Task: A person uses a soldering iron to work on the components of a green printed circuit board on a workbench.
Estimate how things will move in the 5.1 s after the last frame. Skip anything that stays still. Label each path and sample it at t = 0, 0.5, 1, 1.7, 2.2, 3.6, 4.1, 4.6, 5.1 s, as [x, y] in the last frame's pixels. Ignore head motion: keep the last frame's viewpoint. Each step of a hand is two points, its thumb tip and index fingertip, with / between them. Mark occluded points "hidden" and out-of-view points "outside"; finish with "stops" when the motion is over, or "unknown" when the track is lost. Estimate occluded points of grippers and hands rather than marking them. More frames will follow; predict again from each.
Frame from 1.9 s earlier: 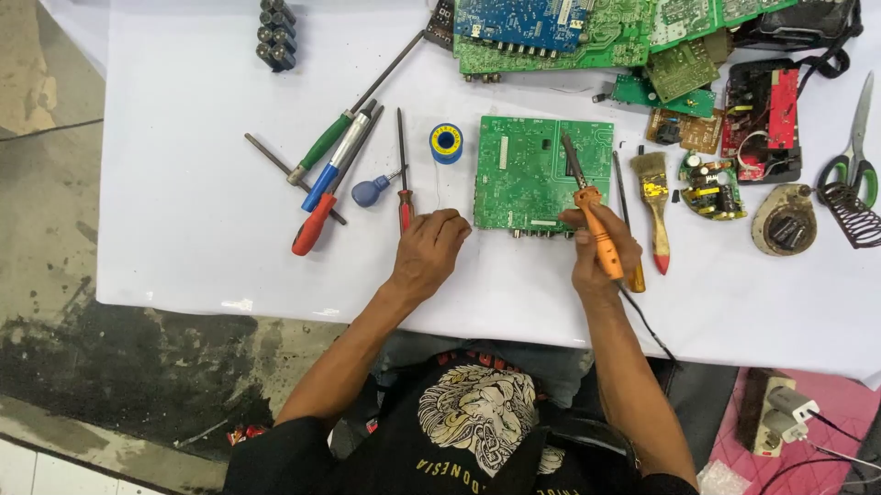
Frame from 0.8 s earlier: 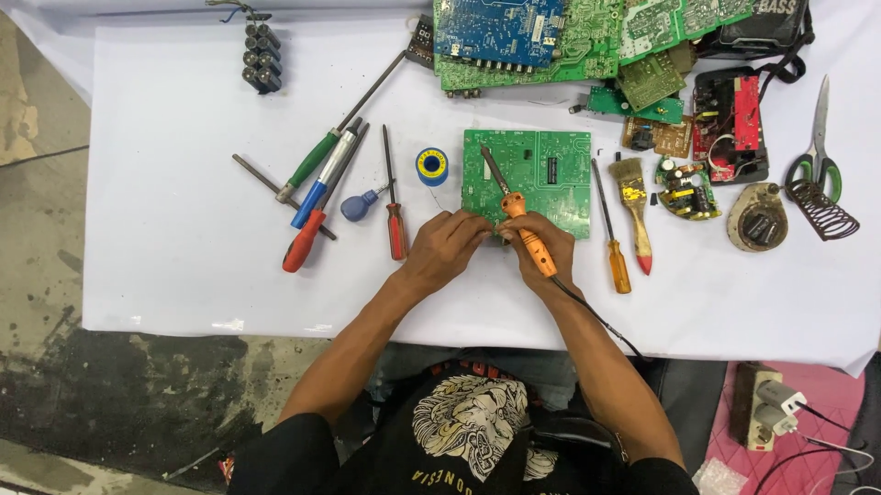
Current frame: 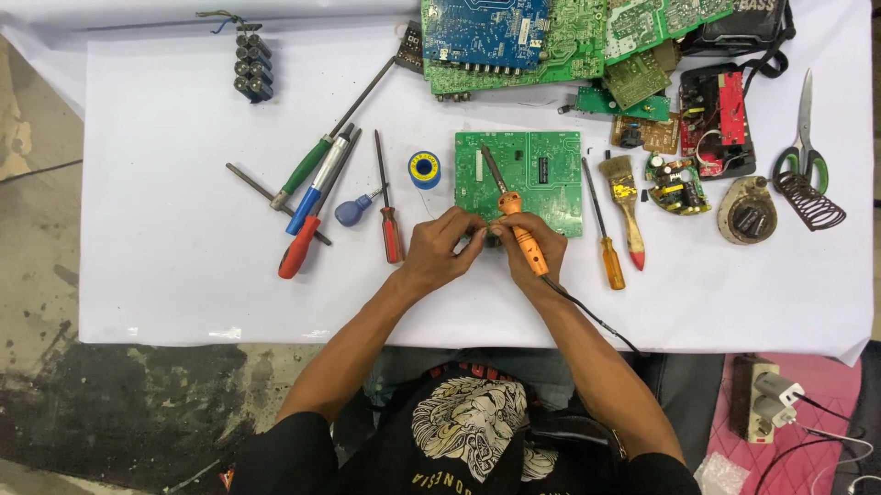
orange soldering iron: [516, 216] [513, 206] [554, 198] [518, 207] [561, 204] [584, 221] [571, 231] [577, 226] [587, 193]
left hand: [484, 228]/[485, 228] [483, 220]/[490, 216] [484, 219]/[486, 215] [485, 221]/[485, 217] [476, 210]/[474, 207] [484, 196]/[481, 199] [485, 201]/[483, 201] [489, 193]/[489, 192] [486, 181]/[485, 177]
right hand: [494, 225]/[500, 223] [497, 218]/[499, 213] [526, 212]/[540, 198] [491, 220]/[499, 212] [547, 213]/[551, 197] [594, 233]/[589, 209] [582, 240]/[570, 226] [587, 235]/[577, 219] [602, 196]/[586, 183]

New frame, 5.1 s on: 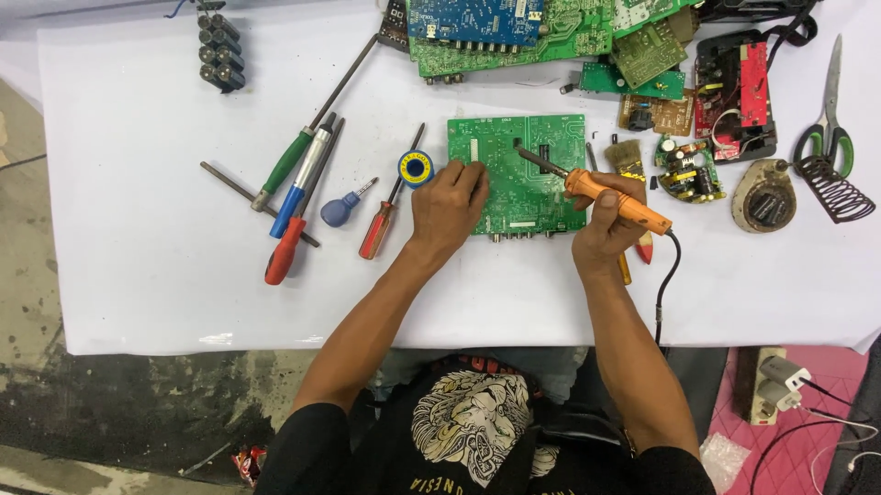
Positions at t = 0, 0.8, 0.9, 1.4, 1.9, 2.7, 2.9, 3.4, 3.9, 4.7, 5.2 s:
orange soldering iron: [592, 190] [583, 232] [577, 248] [570, 263] [565, 260] [562, 258] [562, 258] [562, 258] [562, 258] [550, 236] [519, 224]
left hand: [482, 175]/[481, 171] [473, 220]/[473, 215] [477, 219]/[475, 216] [481, 218]/[478, 220] stops
right hand: [609, 195]/[590, 177] [604, 247]/[589, 225] [591, 264]/[580, 241] [577, 273]/[567, 249] [569, 272]/[560, 253] [565, 267]/[555, 250] [567, 267]/[559, 250] [567, 269]/[558, 251] [566, 266]/[557, 249] [532, 246]/[542, 232] [515, 234]/[508, 225]

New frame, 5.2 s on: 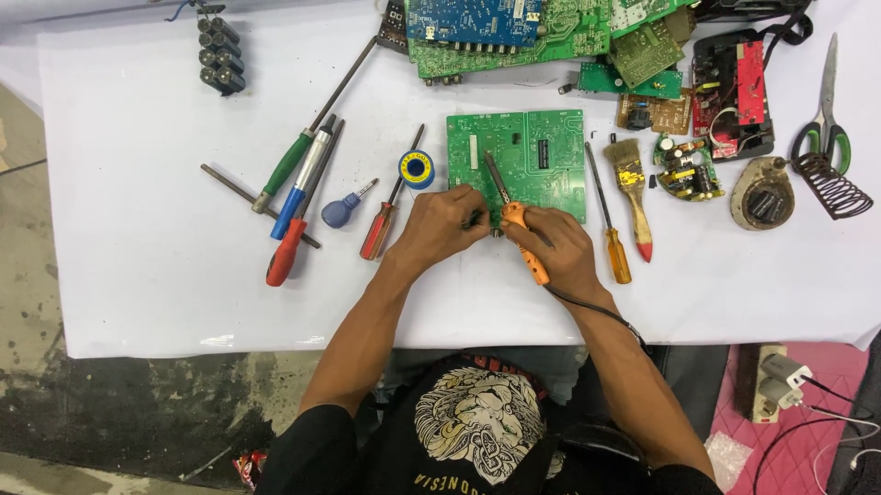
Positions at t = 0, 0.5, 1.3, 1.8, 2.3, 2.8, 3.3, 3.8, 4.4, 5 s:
orange soldering iron: [518, 223] [553, 240] [559, 252] stops
right hand: [514, 233]/[507, 224] [540, 245]/[549, 226] [560, 255]/[558, 246] stops

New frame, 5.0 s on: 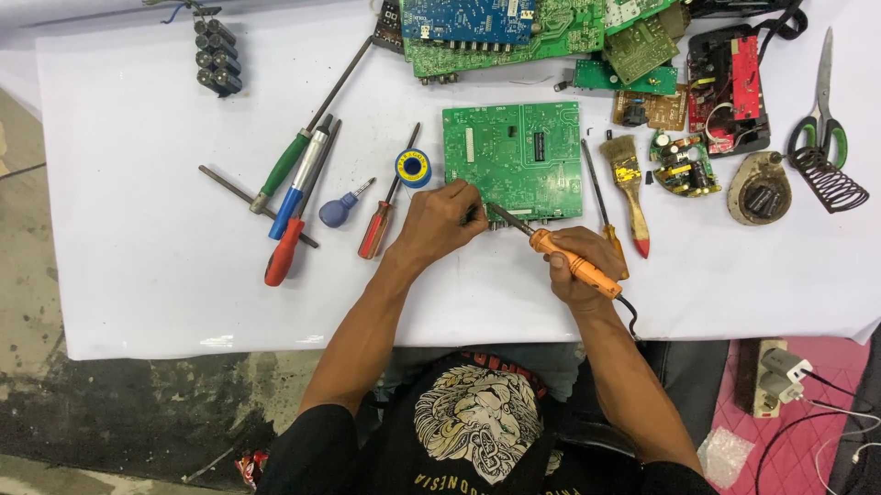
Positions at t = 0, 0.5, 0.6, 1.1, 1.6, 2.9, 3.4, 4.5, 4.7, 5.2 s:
orange soldering iron: [553, 249] [551, 248] [552, 248] [553, 248] [552, 249] [551, 249] [580, 222] [510, 206] [510, 201] [522, 202]
right hand: [555, 252]/[552, 244] [554, 249]/[551, 242] [555, 248]/[552, 241] [554, 251]/[552, 243] [553, 249]/[551, 242] [552, 246]/[550, 242] [566, 239]/[578, 216] [486, 215]/[491, 209] [485, 213]/[492, 206] [499, 216]/[504, 200]

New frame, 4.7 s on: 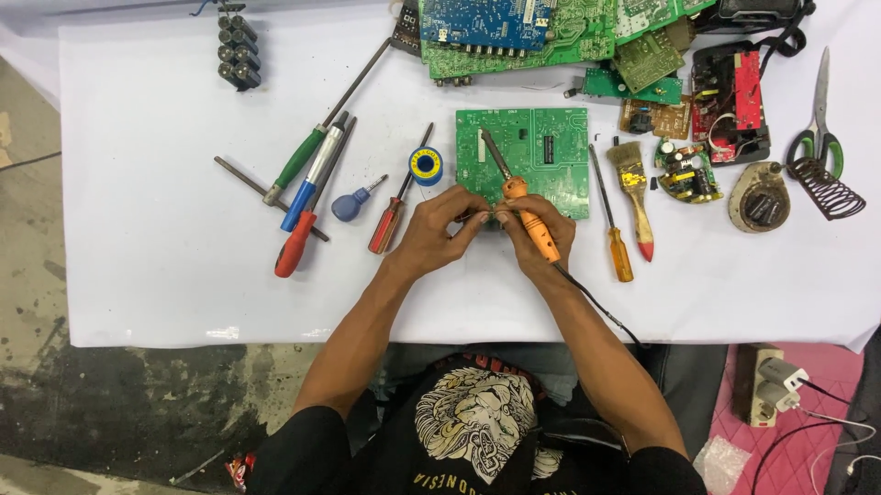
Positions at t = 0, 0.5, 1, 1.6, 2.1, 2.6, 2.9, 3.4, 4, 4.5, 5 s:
orange soldering iron: [522, 201] [535, 200] [578, 245] [564, 244] [562, 243] [561, 242] [562, 243] [567, 232] [571, 220] stops
right hand: [496, 212]/[504, 204] [512, 213]/[517, 198] [588, 263]/[582, 240] [570, 261]/[568, 242] [567, 253]/[564, 238] [566, 250]/[563, 236] [565, 250]/[564, 235] [568, 239]/[566, 225] [579, 215]/[569, 210] stops

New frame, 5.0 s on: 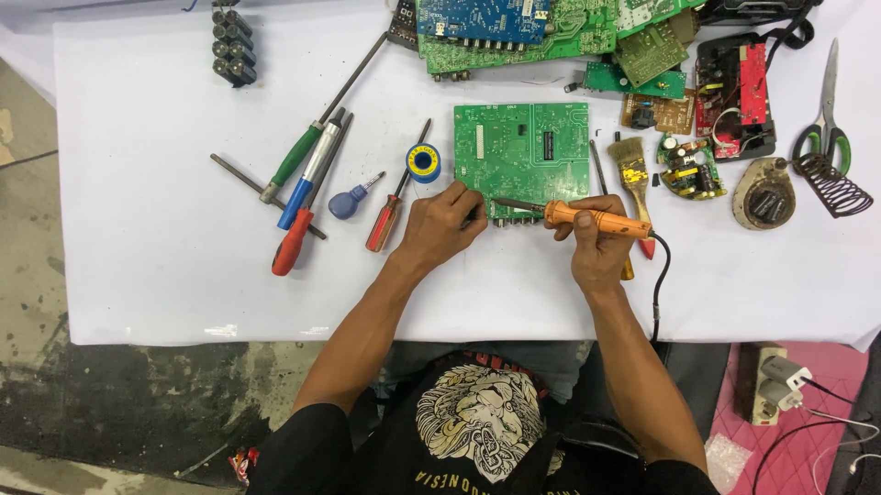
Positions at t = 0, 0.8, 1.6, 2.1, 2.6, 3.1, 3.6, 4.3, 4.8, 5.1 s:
orange soldering iron: [571, 217] [622, 176] [564, 217] [563, 218] [563, 217] [563, 217] [564, 216] [561, 215] [604, 199] [687, 121]
left hand: [481, 206]/[479, 205] [475, 197]/[472, 194] [472, 205]/[469, 205] [473, 204]/[469, 205] [471, 202]/[466, 205] [472, 202]/[468, 206] [472, 202]/[468, 205] [472, 202]/[466, 206] [471, 195]/[470, 197] [483, 168]/[482, 170]
right hand: [580, 212]/[567, 206] [652, 191]/[631, 169] [589, 214]/[569, 212] [587, 214]/[567, 212] [586, 214]/[566, 210] [588, 214]/[567, 209] [585, 215]/[566, 210] [585, 214]/[565, 209] [623, 214]/[611, 186] [719, 152]/[703, 102]

